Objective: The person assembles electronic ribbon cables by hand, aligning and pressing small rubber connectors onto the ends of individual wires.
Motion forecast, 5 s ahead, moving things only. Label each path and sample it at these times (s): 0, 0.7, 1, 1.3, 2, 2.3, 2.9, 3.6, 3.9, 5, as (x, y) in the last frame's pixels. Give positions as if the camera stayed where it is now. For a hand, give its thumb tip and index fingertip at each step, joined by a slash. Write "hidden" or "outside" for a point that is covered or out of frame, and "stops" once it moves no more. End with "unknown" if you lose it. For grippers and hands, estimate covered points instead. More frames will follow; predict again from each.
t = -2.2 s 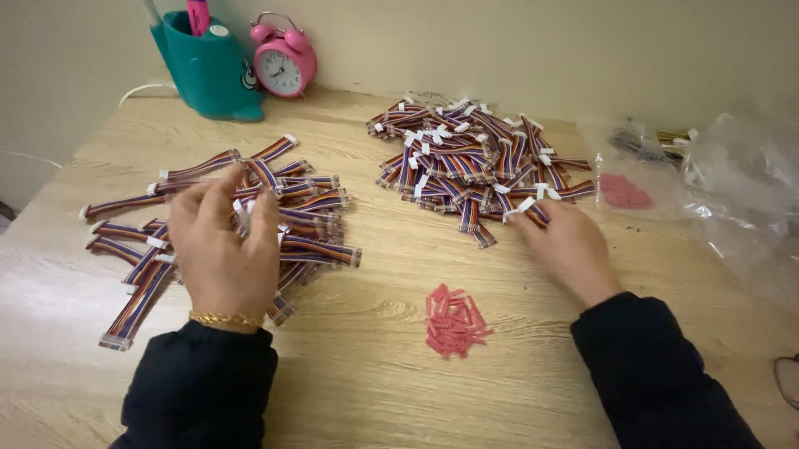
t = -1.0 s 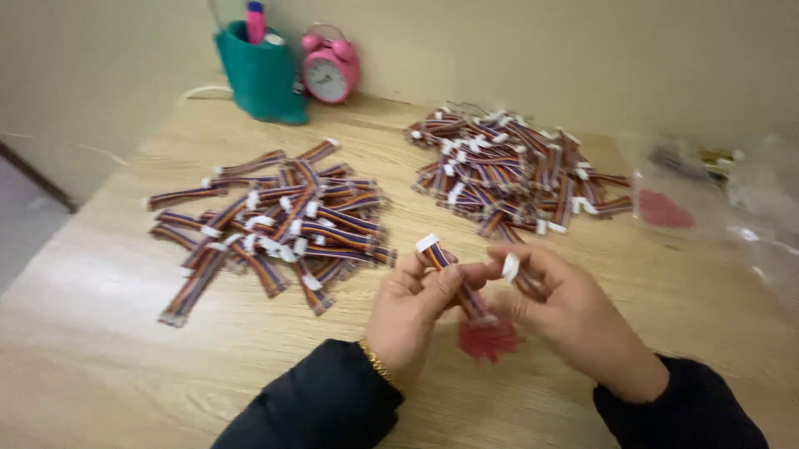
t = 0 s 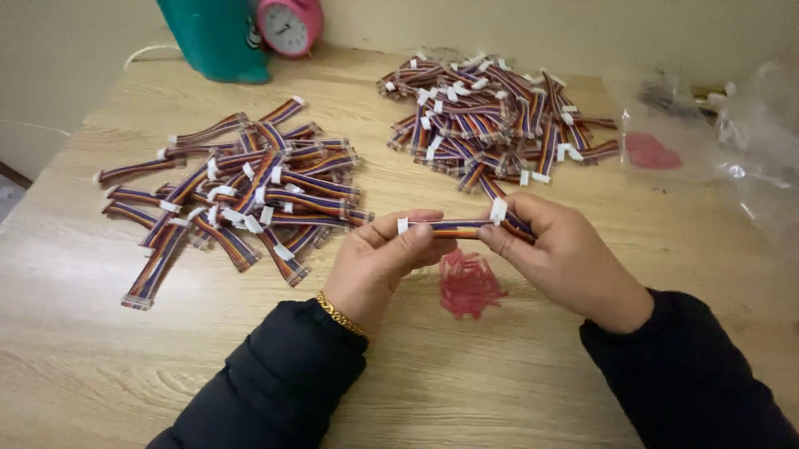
striped ribbon cable with white connector: (513, 222) (494, 239) (488, 251) (484, 256) (469, 255) (488, 247) (512, 224) (523, 218) (520, 223) (495, 258)
striped ribbon cable with white connector: (452, 228) (432, 207) (428, 206) (429, 208) (429, 209) (427, 207) (432, 210) (448, 229) (454, 235) (456, 245)
left hand: (432, 227)/(440, 213) (402, 213)/(408, 206) (401, 214)/(407, 205) (401, 214)/(408, 205) (398, 212)/(407, 206) (393, 209)/(405, 205) (403, 211)/(412, 207) (422, 224)/(426, 216) (436, 239)/(446, 230) (457, 256)/(452, 265)
right hand: (483, 225)/(482, 229) (496, 252)/(480, 243) (486, 260)/(476, 253) (485, 269)/(480, 255) (475, 260)/(469, 255) (474, 259)/(471, 248) (489, 242)/(474, 238) (492, 226)/(483, 231) (484, 239)/(474, 224) (460, 273)/(448, 253)

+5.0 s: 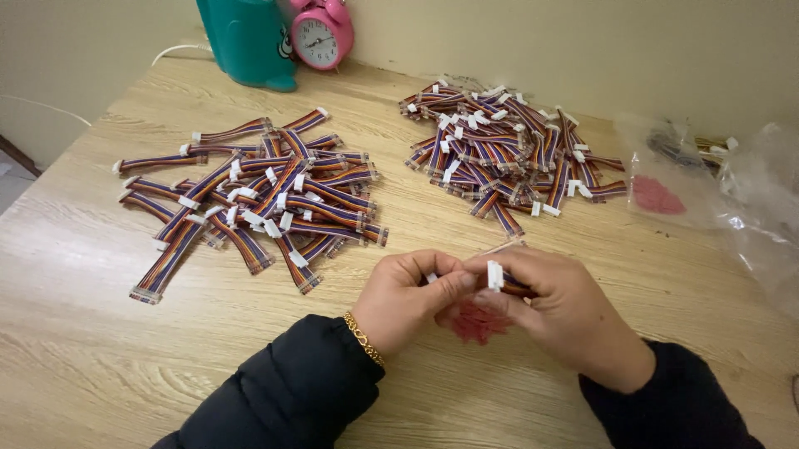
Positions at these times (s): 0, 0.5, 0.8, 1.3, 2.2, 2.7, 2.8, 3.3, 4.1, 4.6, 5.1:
striped ribbon cable with white connector: (512, 284) (514, 276) (522, 271) (503, 284) (506, 282) (500, 287) (501, 292) (495, 280) (526, 225) (670, 200) (621, 222)
striped ribbon cable with white connector: (472, 267) (479, 276) (482, 272) (476, 274) (475, 268) (480, 282) (481, 286) (476, 258) (297, 172) stops
striped ribbon cable with white connector: hidden hidden hidden hidden hidden hidden hidden hidden hidden (575, 214) (528, 240)
small red rubber band: hidden (487, 267) (492, 267) (481, 268) (461, 268) (478, 283) (481, 288) hidden hidden hidden hidden
left hand: (471, 279)/(465, 286) (466, 283)/(487, 278) (459, 278)/(452, 261) (463, 272)/(461, 279) (452, 262)/(459, 269) (468, 278)/(474, 286) (469, 283)/(475, 289) (451, 257)/(454, 259) (404, 226)/(402, 185) (457, 237)/(445, 198) (472, 249)/(478, 242)
right hand: (477, 296)/(465, 274) (498, 283)/(491, 250) (493, 284)/(491, 262) (480, 289)/(478, 269) (480, 318)/(476, 249) (497, 292)/(517, 304) (493, 293)/(523, 311) (485, 288)/(487, 287) (496, 236)/(520, 238) (623, 204)/(620, 214) (575, 234)/(571, 217)

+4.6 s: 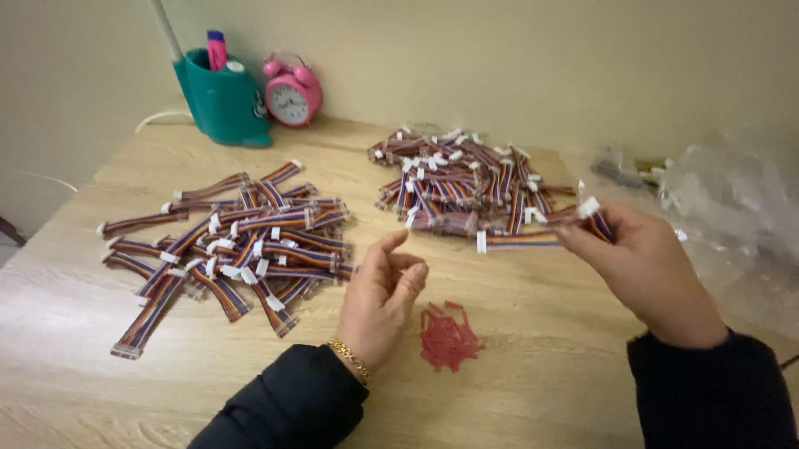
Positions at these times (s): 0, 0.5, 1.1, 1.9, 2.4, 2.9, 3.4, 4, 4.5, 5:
striped ribbon cable with white connector: (599, 222) (562, 245) (505, 261) (464, 284) (464, 276) (461, 287) (467, 274) (503, 253) (505, 256) (477, 278)
striped ribbon cable with white connector: (524, 241) (485, 268) (444, 237) (441, 244) (440, 241) (439, 243) (435, 239) (437, 247) (447, 257) (452, 270)
left hand: (420, 270)/(409, 235) (436, 279)/(442, 272) (397, 251)/(397, 239) (398, 253)/(398, 242) (397, 252)/(398, 241) (396, 252)/(397, 243) (393, 250)/(394, 240) (399, 256)/(399, 244) (416, 267)/(416, 251) (442, 284)/(435, 268)
right hand: (562, 229)/(562, 237) (524, 259)/(520, 244) (492, 269)/(481, 253) (440, 295)/(450, 284) (450, 288)/(456, 284) (440, 304)/(441, 289) (448, 290)/(462, 295) (478, 269)/(465, 262) (464, 280)/(463, 262) (450, 289)/(442, 273)

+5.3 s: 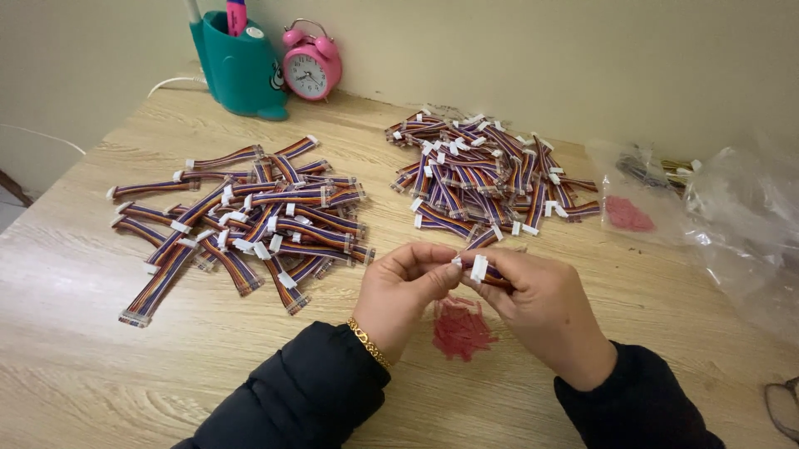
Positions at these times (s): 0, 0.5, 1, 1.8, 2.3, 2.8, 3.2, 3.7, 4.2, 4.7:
striped ribbon cable with white connector: (494, 276) (481, 288) (497, 282) (490, 286) (486, 279) (484, 287) (477, 282) (525, 244) (491, 259) (506, 240)
striped ribbon cable with white connector: (467, 261) (460, 268) (468, 268) (462, 273) (463, 275) (465, 280) (464, 265) (385, 188) (340, 199) (293, 210)
striped ribbon cable with white connector: (483, 239) (483, 239) (483, 239) (483, 239) (483, 239) (483, 239) (483, 239) (483, 239) (468, 260) (487, 235)
left hand: (457, 271)/(454, 260) (446, 263)/(438, 257) (448, 267)/(445, 257) (446, 269)/(443, 258) (451, 277)/(455, 266) (460, 287)/(461, 276) (443, 271)/(446, 259) (351, 197)/(349, 183) (363, 218)/(348, 176) (472, 303)/(468, 267)
right hand: (465, 282)/(463, 256) (485, 294)/(452, 254) (467, 286)/(462, 258) (454, 300)/(451, 259) (480, 275)/(497, 286) (486, 275)/(503, 297) (480, 274)/(495, 287) (491, 265)/(505, 234) (492, 268)/(488, 250) (475, 254)/(475, 254)

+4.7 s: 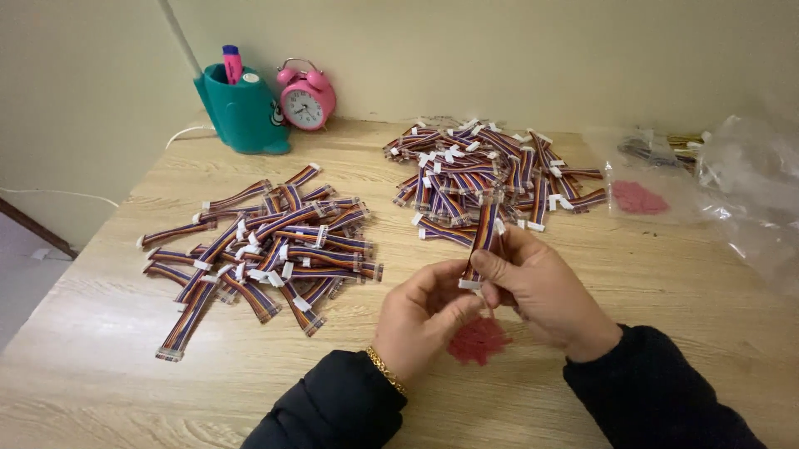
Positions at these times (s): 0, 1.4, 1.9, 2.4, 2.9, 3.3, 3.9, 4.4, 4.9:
striped ribbon cable with white connector: (503, 239) (537, 225) (503, 262) (485, 292) (487, 279) (507, 261) (502, 265) (483, 294) (482, 288)
striped ribbon cable with white connector: (483, 237) (475, 255) (446, 240) (449, 245) (447, 246) (465, 273) (462, 278) (457, 288) (454, 288)
small red rubber band: hidden hidden hidden hidden hidden (478, 277) (461, 280) (451, 302) hidden
left hand: (478, 305)/(471, 270) (438, 271)/(440, 266) (416, 254)/(414, 248) (421, 256)/(418, 249) (418, 256)/(416, 249) (450, 275)/(453, 266) (450, 275)/(458, 278) (450, 271)/(457, 273) (451, 283)/(451, 288)
right hand: (475, 257)/(475, 257) (504, 246)/(499, 232) (483, 287)/(485, 277) (483, 309)/(490, 299) (486, 302)/(494, 295) (481, 282)/(477, 257) (473, 284)/(466, 251) (457, 284)/(451, 280) (453, 304)/(447, 279)

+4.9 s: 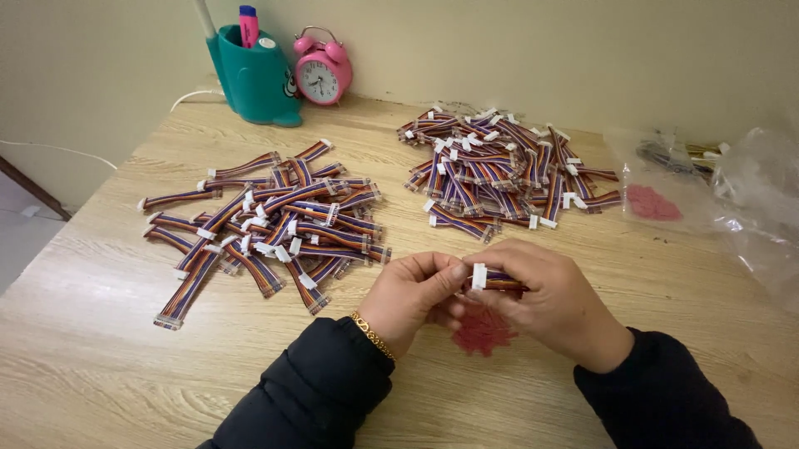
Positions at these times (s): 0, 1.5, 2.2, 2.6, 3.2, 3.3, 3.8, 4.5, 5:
striped ribbon cable with white connector: (498, 279) (507, 271) (496, 282) (501, 277) (489, 275) (490, 277) (488, 279) (480, 274) (486, 225)
striped ribbon cable with white connector: (469, 277) (471, 269) (468, 277) (471, 270) (467, 270) (468, 274) (470, 278) (465, 273) (287, 185)
left hand: (464, 272)/(462, 277) (452, 267)/(449, 245) (458, 272)/(455, 255) (460, 268)/(461, 258) (455, 266)/(458, 261) (457, 269)/(464, 268) (468, 279)/(473, 270) (460, 270)/(465, 263) (276, 187)/(261, 173)
right hand: (467, 293)/(463, 267) (479, 284)/(479, 259) (475, 294)/(463, 268) (476, 286)/(468, 257) (482, 280)/(496, 287) (482, 279)/(498, 291) (486, 278)/(494, 290) (477, 275)/(488, 287) (469, 241)/(482, 221)

